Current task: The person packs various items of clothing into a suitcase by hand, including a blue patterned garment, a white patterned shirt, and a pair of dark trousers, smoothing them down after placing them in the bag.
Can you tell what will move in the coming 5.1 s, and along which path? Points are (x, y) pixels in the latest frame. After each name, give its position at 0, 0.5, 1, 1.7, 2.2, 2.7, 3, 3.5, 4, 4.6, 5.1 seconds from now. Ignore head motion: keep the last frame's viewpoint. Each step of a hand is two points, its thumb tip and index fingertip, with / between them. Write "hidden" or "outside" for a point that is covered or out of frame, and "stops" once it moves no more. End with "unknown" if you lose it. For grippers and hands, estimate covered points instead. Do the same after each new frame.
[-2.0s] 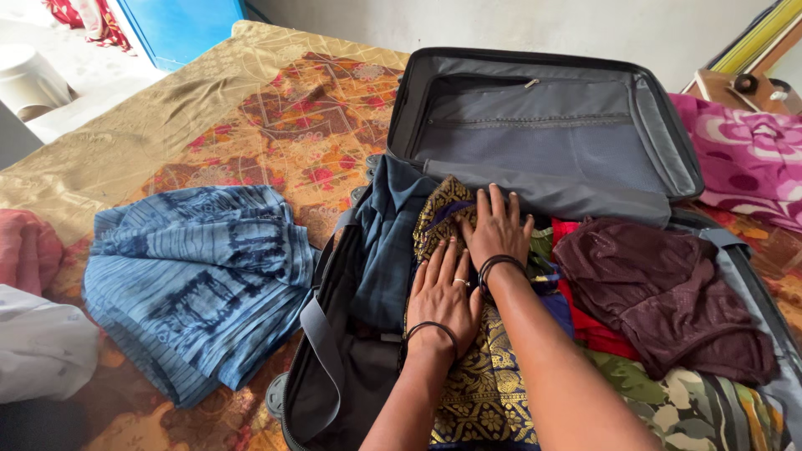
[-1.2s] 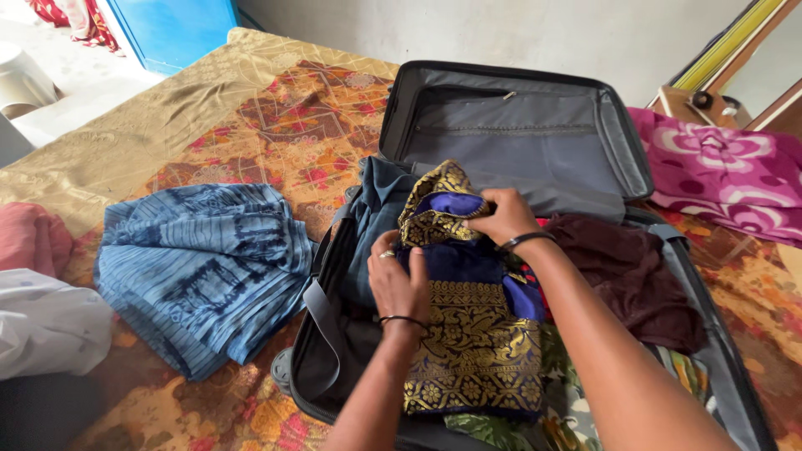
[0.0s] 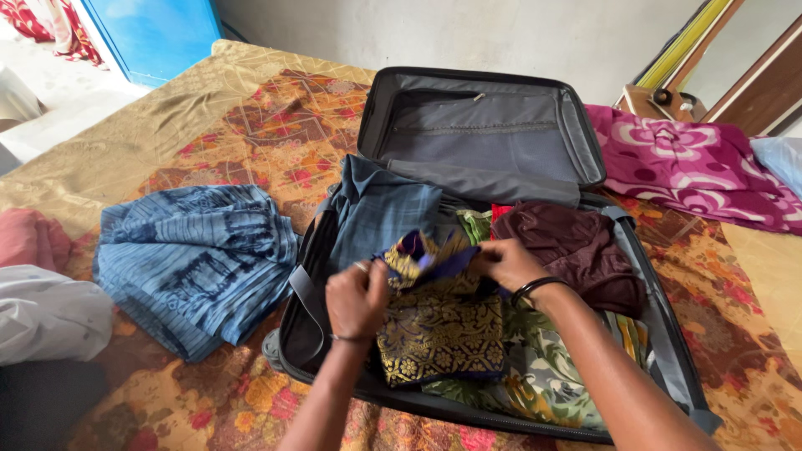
navy and gold patterned garment: (439, 311) (443, 305) (432, 316) (436, 318) (440, 323) (441, 320) (442, 313) (439, 319) (436, 317) (449, 324) (554, 264)
left hand: (379, 260)/(377, 285) (419, 276)/(418, 259) (381, 265)/(378, 259) (436, 301)/(419, 263) (439, 301)/(419, 264) (439, 301)/(421, 263) (435, 293)/(415, 256) (432, 298)/(418, 262) (409, 294)/(346, 296) (425, 332)/(413, 324) (518, 265)/(477, 231)
right hand: (468, 266)/(461, 260) (470, 256)/(469, 235) (459, 363)/(446, 352) (440, 296)/(446, 262) (443, 295)/(447, 263) (444, 294)/(448, 263) (447, 290)/(465, 253) (440, 298)/(437, 261) (480, 281)/(514, 254) (467, 303)/(488, 265) (596, 253)/(631, 220)

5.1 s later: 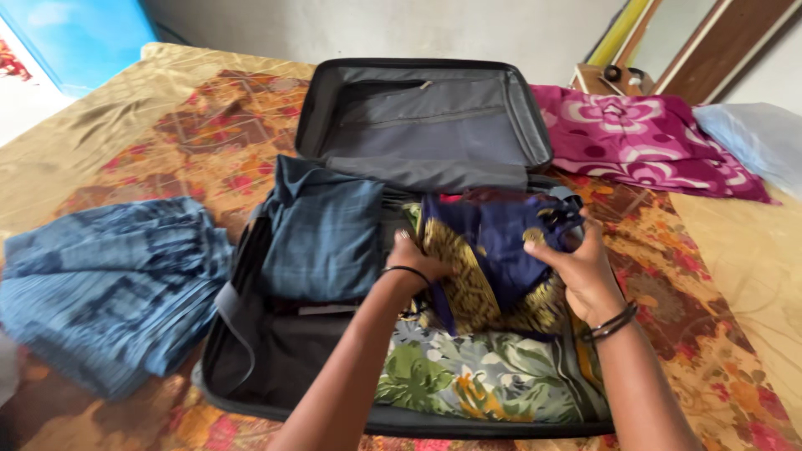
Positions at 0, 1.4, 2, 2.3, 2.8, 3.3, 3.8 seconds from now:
navy and gold patterned garment: (495, 261) (503, 297) (497, 305) (499, 299) (498, 304) stops
left hand: (460, 265)/(419, 232) (484, 346)/(488, 307) (505, 333)/(484, 331) (481, 313)/(481, 296) (464, 348)/(465, 337) (459, 292)/(450, 272) (441, 271)/(439, 292)
right hand: (532, 247)/(567, 209) (522, 253)/(512, 241) (539, 291)/(513, 271) (545, 274)/(533, 255) (554, 296)/(532, 281) (531, 331)/(501, 287) (529, 320)/(491, 300)

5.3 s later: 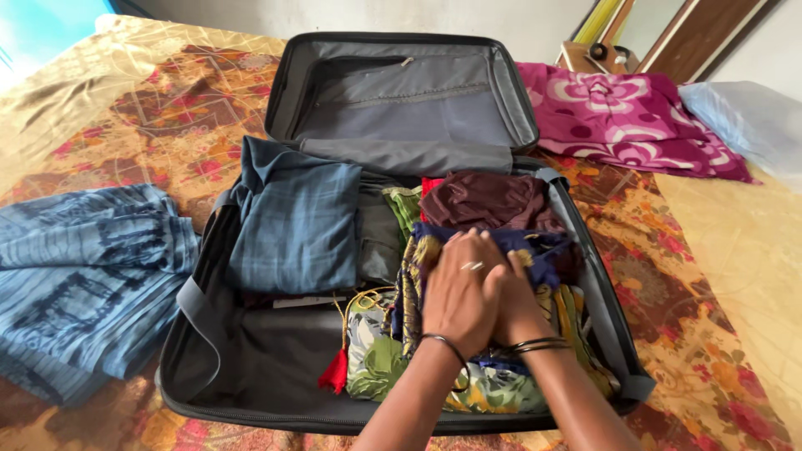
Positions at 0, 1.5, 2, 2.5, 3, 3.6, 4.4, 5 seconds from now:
navy and gold patterned garment: (482, 288) (483, 289) (482, 296) (485, 297) (497, 262) (487, 225) (480, 223) (478, 219)
left hand: (499, 273)/(475, 237) (463, 285)/(440, 245) (462, 297)/(434, 252) (453, 270)/(411, 257) (454, 249)/(426, 224) (439, 197)/(434, 148) (472, 206)/(463, 177) (476, 225)/(465, 191)
right hand: (467, 282)/(465, 243) (469, 291)/(467, 254) (509, 277)/(539, 252) (515, 276)/(575, 244) (548, 250)/(606, 201) (537, 177)/(561, 137) (484, 203)/(498, 182) (482, 225)/(502, 196)

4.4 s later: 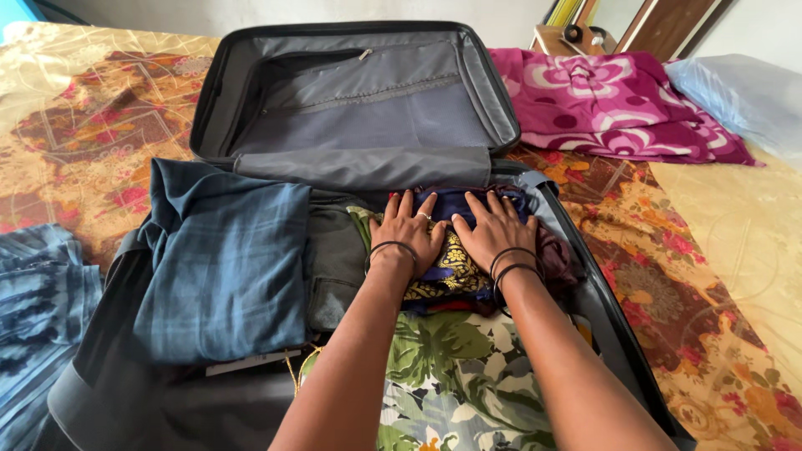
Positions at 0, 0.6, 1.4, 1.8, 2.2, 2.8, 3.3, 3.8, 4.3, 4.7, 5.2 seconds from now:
navy and gold patterned garment: (454, 244) (449, 244) (416, 300) stops
left hand: (443, 226)/(431, 191) (448, 251)/(432, 210) (241, 351)/(208, 299) (152, 381)/(96, 317) (73, 388)/(59, 399) outside outside (6, 411)/outside outside outside outside
right hand: (457, 219)/(472, 193) (455, 250)/(477, 213) (390, 351)/(409, 306) (383, 352)/(403, 308) (391, 353)/(407, 310) (389, 353)/(404, 310) (388, 352)/(405, 314) (204, 322)/(206, 298) (187, 409)/(224, 314) (287, 225)/(305, 206) (336, 133)/(348, 141)

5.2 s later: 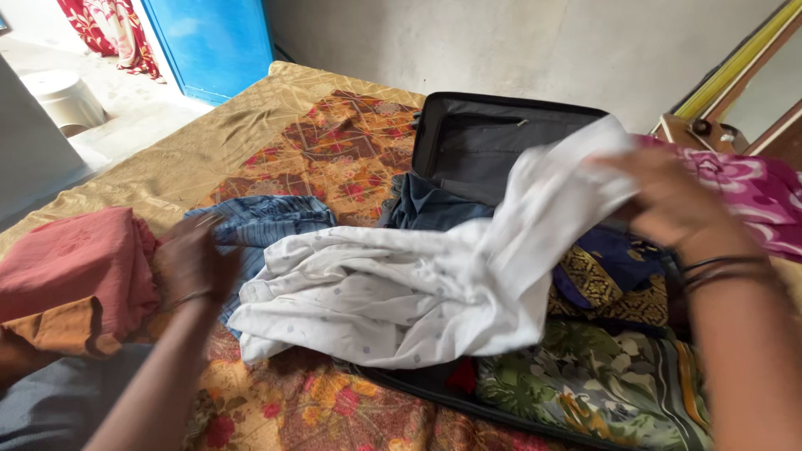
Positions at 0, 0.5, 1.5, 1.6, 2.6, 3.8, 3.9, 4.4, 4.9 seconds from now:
white patterned shirt: (420, 282) (422, 301) (449, 304) (456, 303) (506, 332) (524, 316) (485, 316) (522, 271) (527, 293)
left hand: (235, 244)/(224, 221) (517, 337)/(497, 302) (457, 267)/(461, 270) (472, 235)/(478, 233) (404, 298)/(394, 253) (377, 266)/(355, 207) (344, 265)/(319, 213) (373, 141)/(357, 113) (421, 286)/(416, 267)
right hand: (607, 167)/(595, 173) (575, 247)/(564, 248) (627, 279)/(616, 270) (649, 261)/(637, 257) (684, 363)/(670, 340) (571, 303)/(569, 247) (585, 296)/(557, 258) (735, 209)/(739, 205) (603, 317)/(605, 306)

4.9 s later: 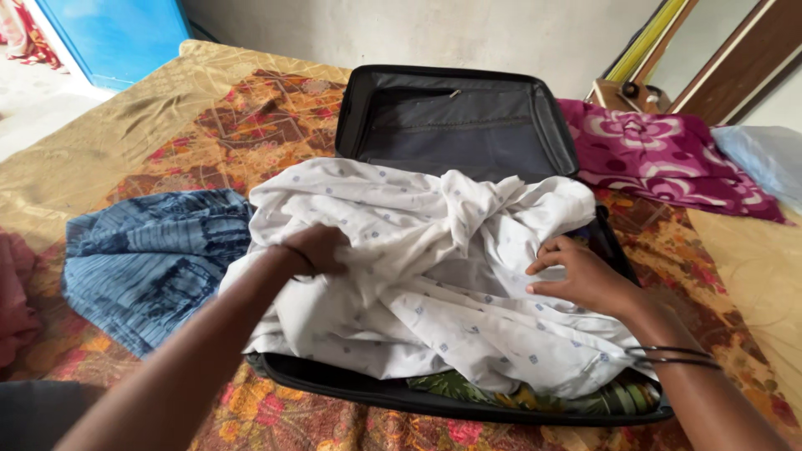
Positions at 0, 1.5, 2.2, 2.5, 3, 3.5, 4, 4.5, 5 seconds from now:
white patterned shirt: (420, 276) (430, 276) (425, 296) (423, 297) (421, 292) (439, 296) (427, 296) (436, 299) (421, 295)
left hand: (346, 271)/(342, 251) (284, 270)/(282, 242) (306, 283)/(312, 233) (275, 268)/(279, 261) (260, 261)/(257, 260) (267, 268)/(262, 273) (173, 296)/(170, 293) (302, 225)/(302, 208) (358, 236)/(361, 196)
right hand: (526, 284)/(529, 272) (538, 310)/(540, 283) (586, 317)/(583, 323) (628, 340)/(614, 315) (727, 301)/(716, 279) (771, 293)/(746, 302) (656, 335)/(647, 347) (611, 301)/(613, 299) (539, 290)/(564, 271)

